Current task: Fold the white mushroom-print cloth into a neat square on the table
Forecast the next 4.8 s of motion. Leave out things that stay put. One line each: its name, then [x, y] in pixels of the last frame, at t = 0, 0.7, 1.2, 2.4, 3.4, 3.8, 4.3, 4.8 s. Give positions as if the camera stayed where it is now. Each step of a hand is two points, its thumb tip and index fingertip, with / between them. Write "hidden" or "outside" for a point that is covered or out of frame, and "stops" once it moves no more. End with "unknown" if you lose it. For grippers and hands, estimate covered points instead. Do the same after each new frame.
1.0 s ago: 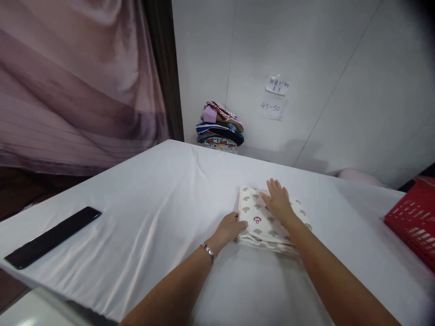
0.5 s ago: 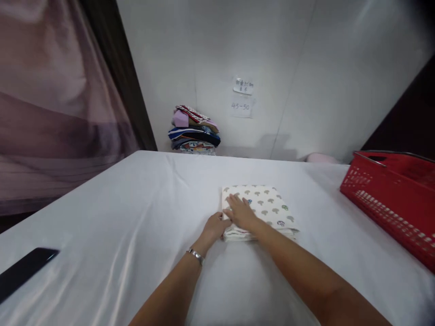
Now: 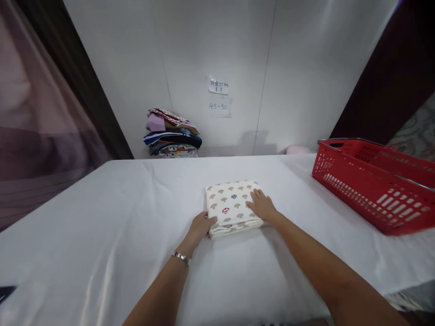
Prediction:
left hand: [217, 219]/[215, 218] [227, 223]/[226, 219] [225, 222]/[227, 224] [233, 225]/[234, 228] [237, 225]/[237, 224] [239, 228]/[237, 227] [237, 225]/[236, 225] [235, 228]/[237, 225]
right hand: [246, 200]/[248, 190] [275, 215]/[272, 207] [276, 214]/[269, 211] [269, 219]/[262, 216] [270, 219]/[264, 218] [268, 223]/[263, 220] [267, 218]/[262, 216] [267, 224]/[261, 218]

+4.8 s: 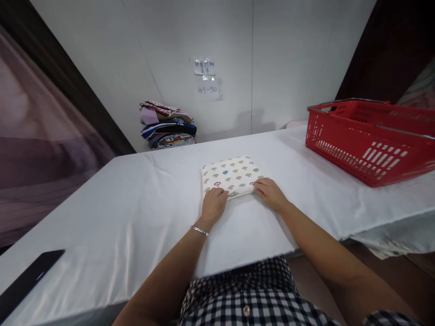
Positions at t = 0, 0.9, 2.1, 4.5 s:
right hand: [255, 189]/[250, 186] [262, 185]/[254, 183] [250, 189]/[245, 187] [240, 177]/[237, 172]

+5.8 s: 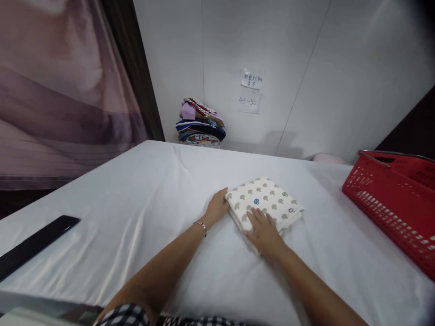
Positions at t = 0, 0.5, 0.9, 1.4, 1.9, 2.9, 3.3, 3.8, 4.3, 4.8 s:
left hand: [226, 202]/[228, 190] [222, 197]/[227, 192] [248, 206]/[250, 198] [275, 228]/[274, 217] [286, 228]/[282, 218] [283, 220]/[283, 219] [284, 220]/[283, 219] [287, 225]/[283, 220] [285, 222]/[283, 222] [283, 219]/[281, 218]
right hand: [247, 228]/[248, 211] [243, 233]/[245, 214] [244, 234]/[245, 216] [308, 207]/[305, 205] [298, 204]/[297, 208] [302, 208]/[302, 214] [295, 211]/[299, 218] [296, 210]/[298, 216] [296, 207]/[298, 213] [298, 212]/[300, 219]

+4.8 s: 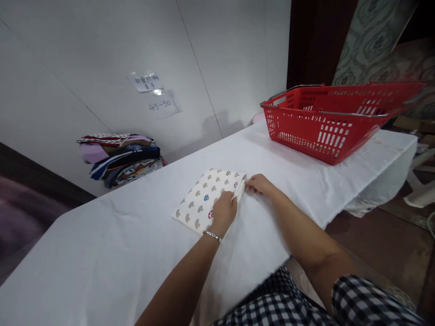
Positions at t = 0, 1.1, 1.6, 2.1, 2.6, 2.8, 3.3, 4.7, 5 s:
white mushroom-print cloth: [209, 197] [209, 198] [209, 198] [209, 197] [210, 198] [209, 199] [210, 200] [226, 211] [220, 222]
left hand: [234, 198]/[233, 198] [235, 199]/[237, 193] [236, 199]/[237, 193] [236, 202]/[234, 193] [232, 206]/[236, 197] [233, 206]/[237, 198] [228, 245]/[231, 223] [178, 224]/[185, 211] [173, 225]/[170, 221]
right hand: [245, 183]/[248, 187] [245, 180]/[244, 183] [239, 177]/[242, 182] [241, 177]/[239, 175] [242, 179]/[242, 173] [237, 182]/[235, 172] [240, 179]/[237, 174] [211, 157]/[218, 156] [203, 180]/[212, 180]

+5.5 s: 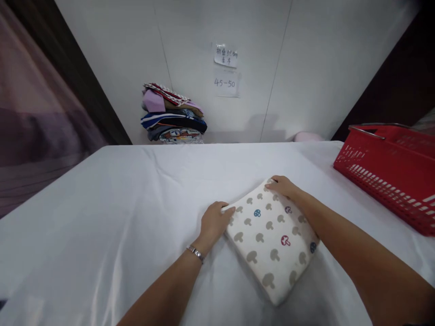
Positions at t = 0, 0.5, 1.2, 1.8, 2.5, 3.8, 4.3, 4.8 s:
white mushroom-print cloth: [271, 234] [271, 235] [271, 236] [270, 235] [271, 233] [272, 216] [275, 208] [280, 206]
left hand: [232, 207]/[229, 206] [233, 209]/[232, 206] [231, 209]/[231, 209] [236, 212]/[242, 203] [239, 213]/[241, 203] [243, 217]/[245, 214] [250, 228]/[253, 209] [264, 245]/[272, 224]
right hand: [267, 186]/[268, 185] [265, 186]/[265, 177] [261, 191]/[257, 194] [251, 196]/[244, 184] [257, 197]/[258, 184] [296, 191]/[305, 171] [297, 203]/[305, 192] [305, 204]/[309, 191]

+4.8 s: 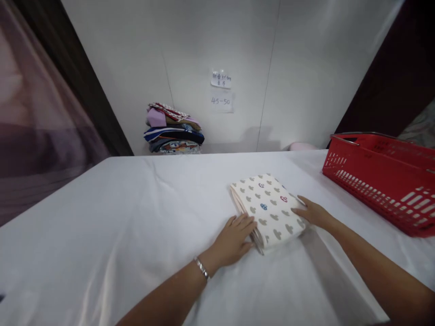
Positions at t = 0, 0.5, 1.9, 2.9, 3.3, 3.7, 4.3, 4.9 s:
left hand: [251, 246]/[259, 225] [231, 213]/[232, 204] [245, 203]/[248, 206] [244, 208]/[248, 212] [247, 208]/[248, 210] [244, 209]/[245, 210] [244, 206]/[247, 207] [242, 210]/[248, 207]
right hand: [294, 207]/[298, 195] [267, 247]/[262, 225] [264, 225]/[262, 224] [262, 222]/[258, 219] [262, 222]/[258, 220] [255, 223]/[257, 225] [254, 220]/[257, 222] [257, 216]/[259, 222]

